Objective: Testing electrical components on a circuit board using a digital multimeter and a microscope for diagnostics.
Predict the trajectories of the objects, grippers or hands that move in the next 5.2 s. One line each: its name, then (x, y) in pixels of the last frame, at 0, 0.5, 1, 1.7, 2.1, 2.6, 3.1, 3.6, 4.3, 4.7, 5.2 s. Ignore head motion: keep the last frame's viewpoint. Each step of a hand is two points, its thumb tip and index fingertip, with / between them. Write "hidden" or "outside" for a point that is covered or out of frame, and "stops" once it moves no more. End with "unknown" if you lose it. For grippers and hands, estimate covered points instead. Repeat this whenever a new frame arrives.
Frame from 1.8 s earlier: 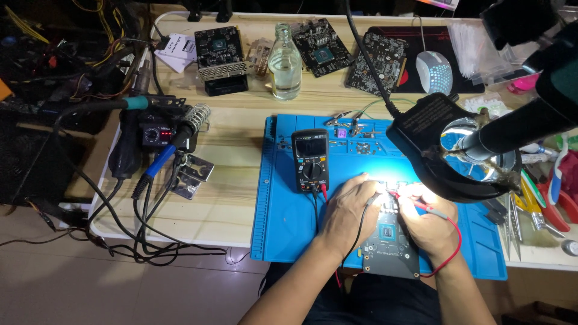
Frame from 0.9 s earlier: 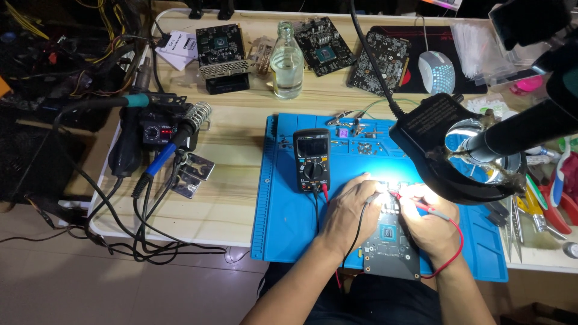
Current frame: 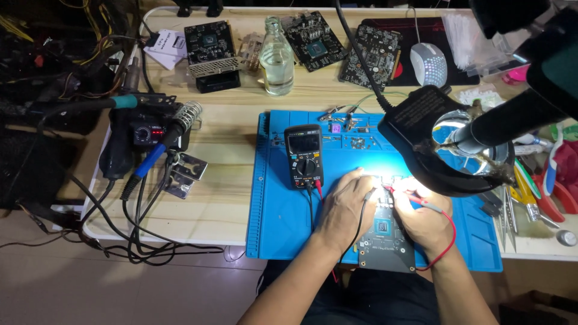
red multimeter probe: (412, 199) (410, 200) (416, 207) (391, 189) (365, 189) (367, 189) (370, 192) (368, 191) (369, 191) (371, 191) (367, 186)
black multimeter probe: (370, 193) (371, 194) (392, 218) (387, 199) (419, 204) (411, 203) stops
left hand: (376, 194)/(372, 189) (375, 197)/(375, 188) (404, 212)/(399, 208) (386, 199)/(390, 188) (375, 186)/(371, 181) (377, 188)/(379, 182) (379, 192)/(378, 186) (372, 192)/(375, 185) (373, 192)/(377, 185) (375, 194)/(378, 185) (369, 188)/(376, 180)
right hand: (398, 192)/(403, 188) (400, 194)/(403, 192) (406, 200)/(408, 194) (405, 191)/(404, 189) (405, 193)/(404, 192) (397, 198)/(406, 201) (397, 197)/(406, 196) stops

